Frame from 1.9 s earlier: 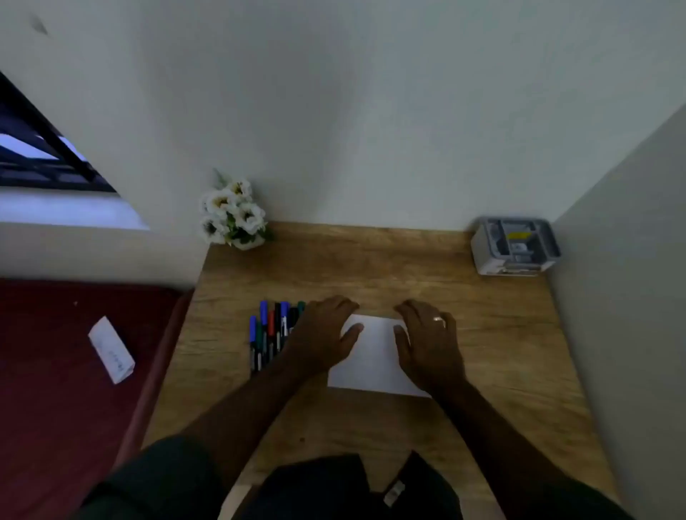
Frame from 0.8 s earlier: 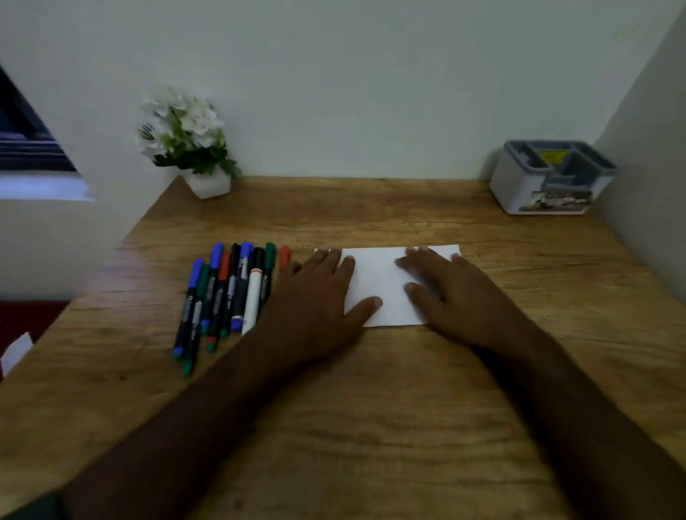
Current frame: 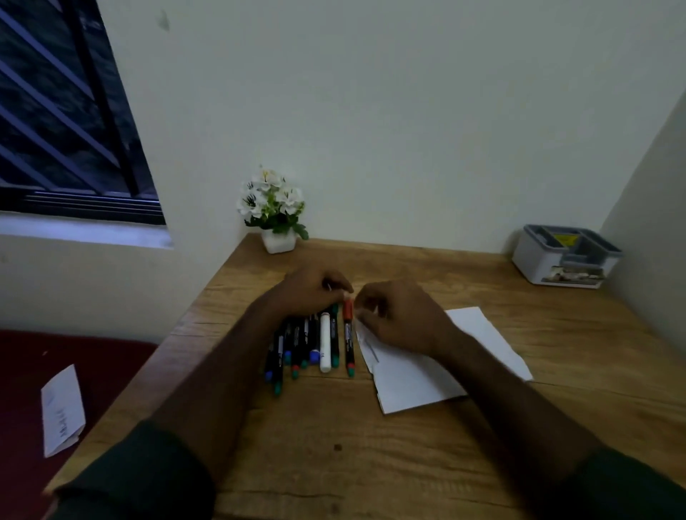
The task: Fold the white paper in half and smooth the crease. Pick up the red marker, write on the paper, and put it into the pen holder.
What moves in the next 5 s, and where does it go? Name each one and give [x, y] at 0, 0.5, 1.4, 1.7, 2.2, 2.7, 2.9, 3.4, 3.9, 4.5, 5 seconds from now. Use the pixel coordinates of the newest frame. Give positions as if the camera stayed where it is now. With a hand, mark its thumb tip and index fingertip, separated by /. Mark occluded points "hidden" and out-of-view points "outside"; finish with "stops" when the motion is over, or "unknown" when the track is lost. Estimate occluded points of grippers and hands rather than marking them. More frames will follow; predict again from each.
red marker: [349, 337] [356, 345] [402, 281] [415, 272] [421, 277] [463, 266] [451, 284] [457, 327] [442, 320] [412, 324] [409, 326]
red marker cap: [347, 308] [352, 299] [361, 282] [377, 287] [380, 293] [367, 272] [363, 300] [358, 308] [357, 307] stops
left hand: [347, 294]/[353, 293] [343, 303]/[353, 298] [358, 280]/[359, 276] [376, 285]/[382, 288] [375, 296]/[391, 296] [363, 280]/[377, 276] [378, 303]/[367, 311] [377, 336]/[377, 309] [373, 338]/[377, 305] [366, 336]/[370, 293] [367, 337]/[369, 293]
right hand: [358, 311]/[355, 310] [352, 304]/[347, 307] [372, 280]/[369, 274] [380, 268]/[388, 283] [392, 276]/[396, 290] [448, 258]/[420, 262] [432, 276]/[414, 285] [420, 324]/[414, 334] [398, 325]/[401, 331] [371, 332]/[380, 344] [367, 334]/[381, 345]

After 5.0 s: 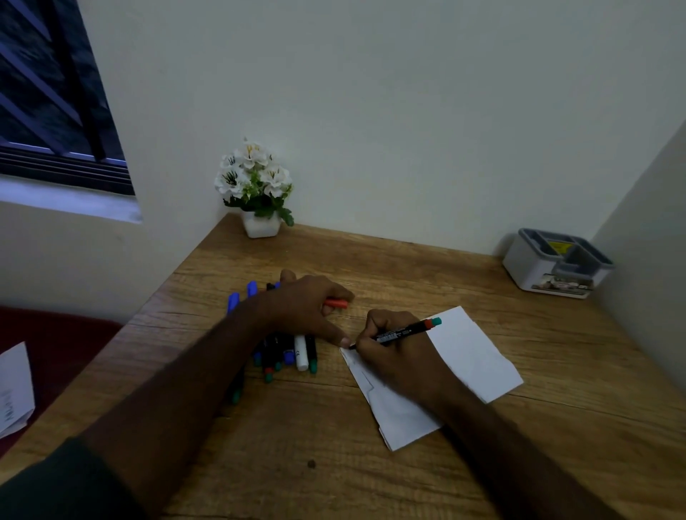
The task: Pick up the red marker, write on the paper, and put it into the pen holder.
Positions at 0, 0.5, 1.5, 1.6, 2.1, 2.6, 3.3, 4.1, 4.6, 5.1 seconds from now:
red marker: [398, 333] [400, 332] [401, 332] [404, 332] [414, 330] [408, 338] [408, 337] [410, 334] stops
red marker cap: [337, 303] [335, 305] [338, 308] [339, 309] [349, 332] stops
left hand: [350, 339]/[355, 291] [346, 337]/[355, 289] [347, 342]/[357, 289] [347, 342]/[359, 290] [356, 347]/[368, 310] stops
right hand: [351, 337]/[365, 351] [355, 335]/[367, 348] [359, 336]/[375, 349] [364, 335]/[377, 347] [372, 330]/[377, 339] [368, 339]/[373, 350] [370, 337]/[378, 351] [372, 336]/[382, 351] [373, 335]/[381, 348] [376, 334]/[388, 349]

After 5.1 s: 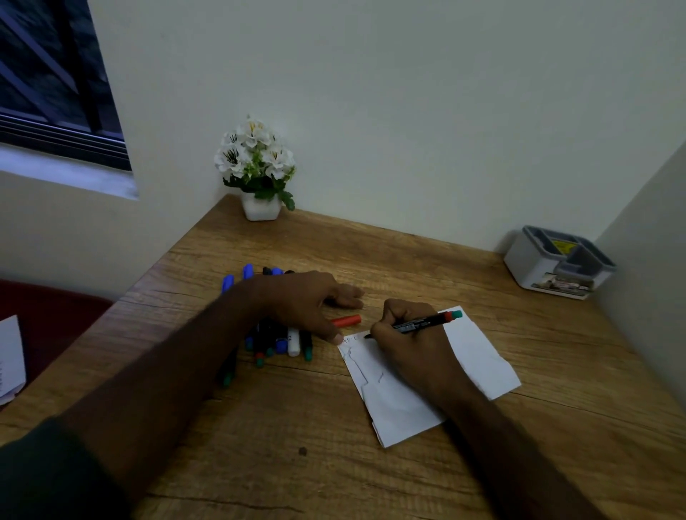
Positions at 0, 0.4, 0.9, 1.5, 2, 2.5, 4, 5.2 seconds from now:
red marker: [414, 325] [414, 324] [422, 321] [421, 319] [430, 311] [457, 301] [427, 281] [631, 258]
red marker cap: [346, 321] [346, 321] [346, 321] [346, 321] [361, 304] [373, 286] [391, 289] hidden
left hand: [345, 334]/[365, 296] [344, 336]/[364, 297] [345, 335]/[367, 296] [344, 335]/[368, 297] [352, 301]/[362, 292] [362, 280]/[378, 275] [385, 297]/[391, 286] [554, 258]/[548, 260]
right hand: [374, 324]/[385, 339] [375, 323]/[384, 338] [384, 321]/[390, 337] [386, 322]/[391, 336] [391, 304]/[390, 310] [429, 287]/[429, 297] [395, 294]/[393, 284] [660, 257]/[654, 248]

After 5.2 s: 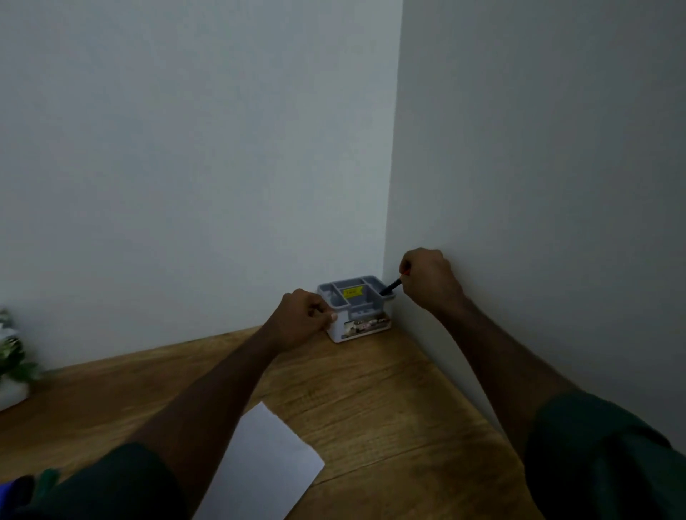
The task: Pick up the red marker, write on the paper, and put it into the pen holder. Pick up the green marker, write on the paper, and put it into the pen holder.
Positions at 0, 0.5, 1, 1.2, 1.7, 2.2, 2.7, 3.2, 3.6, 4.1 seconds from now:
white paper: [257, 472] [257, 472] [257, 472] [257, 472] [257, 472] [257, 472] [257, 472] [257, 472] outside outside
green marker: outside outside outside outside outside [34, 460] [188, 427] [172, 443] [211, 455] [208, 454]
green marker cap: hidden hidden [28, 491] [24, 496] [13, 507] [13, 454] [164, 429] [153, 462] [147, 470] [147, 470]
left hand: [331, 314]/[330, 317] [328, 316]/[327, 319] [260, 361]/[257, 364] [140, 431]/[134, 437] outside [7, 462]/[19, 425] [146, 427]/[152, 428] [148, 459]/[156, 446] outside/[160, 436] [132, 519]/[161, 434]
right hand: [407, 279]/[402, 272] [394, 285]/[392, 271] [297, 338]/[292, 335] [165, 434]/[167, 433] [21, 519]/[35, 515] [62, 448]/[59, 468] [186, 423]/[196, 418] [176, 438]/[165, 432] [170, 435]/[181, 442] [167, 475]/[170, 493]

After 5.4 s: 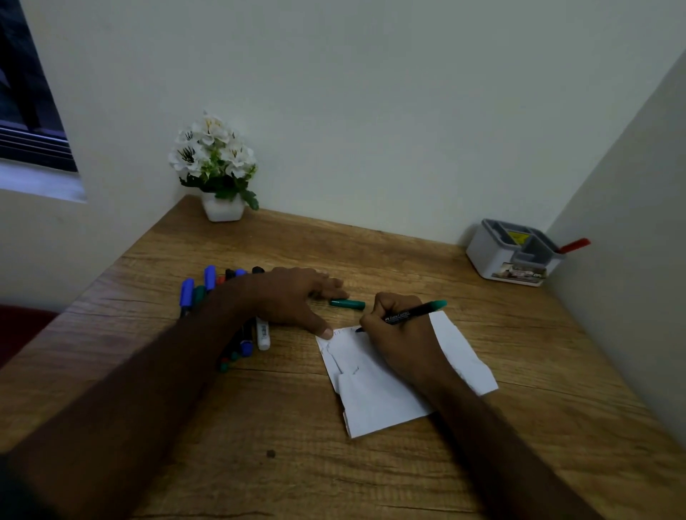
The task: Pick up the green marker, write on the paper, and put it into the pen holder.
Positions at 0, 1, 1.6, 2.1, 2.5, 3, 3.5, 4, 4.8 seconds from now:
green marker: [403, 316] [405, 316] [407, 312] [410, 313] [409, 312] [411, 310] [430, 305] [435, 300] [427, 298]
green marker cap: [348, 305] [348, 305] [348, 305] [348, 305] [348, 305] [348, 305] [347, 304] [363, 282] [384, 288]
left hand: [334, 331]/[349, 286] [335, 332]/[350, 286] [334, 332]/[352, 289] [333, 333]/[350, 290] [334, 332]/[351, 289] [333, 332]/[349, 286] [340, 315]/[350, 289] [355, 276]/[359, 274] [370, 282]/[377, 284]
right hand: [364, 315]/[371, 329] [367, 314]/[375, 327] [368, 311]/[377, 324] [371, 313]/[383, 328] [371, 311]/[379, 325] [372, 309]/[381, 323] [393, 300]/[396, 312] [409, 285]/[405, 293] [401, 286]/[402, 291]

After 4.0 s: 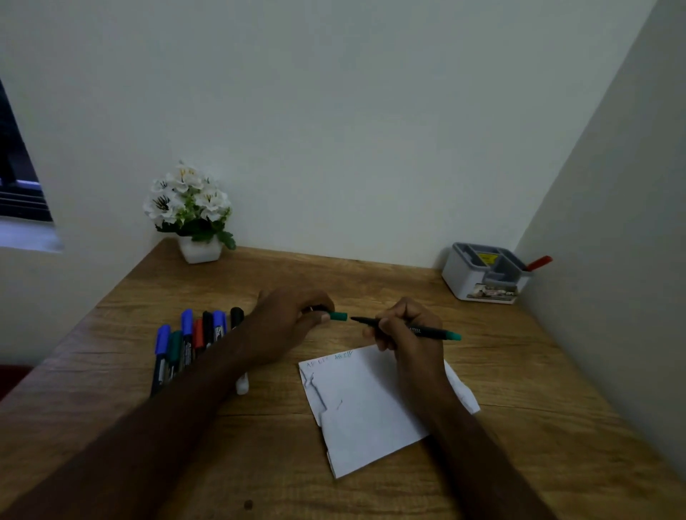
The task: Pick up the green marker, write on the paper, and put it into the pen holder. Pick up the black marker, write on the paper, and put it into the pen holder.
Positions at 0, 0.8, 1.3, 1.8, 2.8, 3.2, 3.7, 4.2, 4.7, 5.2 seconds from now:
green marker: [408, 328] [401, 326] [401, 317] [457, 285] [535, 259] [530, 267] stops
green marker cap: [338, 316] [357, 321] [361, 319] [420, 299] hidden hidden [534, 266] stops
white marker with black cap: [240, 365] [240, 365] [240, 365] [240, 365] [240, 365] [240, 365] [240, 365] [247, 342] [349, 299] [359, 313]
left hand: [330, 310]/[334, 308] [345, 316]/[352, 317] [351, 312]/[352, 331] [400, 290]/[401, 299] [485, 268]/[480, 272] [448, 269]/[448, 274] [264, 299]/[271, 304] [230, 311]/[238, 312] [331, 306]/[337, 290] [353, 309]/[365, 299]
right hand: [382, 316]/[378, 324] [374, 318]/[375, 323] [371, 310]/[388, 325] [436, 292]/[425, 288] [546, 257]/[549, 243] [498, 267]/[493, 264] [287, 324]/[286, 327] [234, 335]/[246, 323] [344, 299]/[345, 310] [355, 313]/[355, 300]

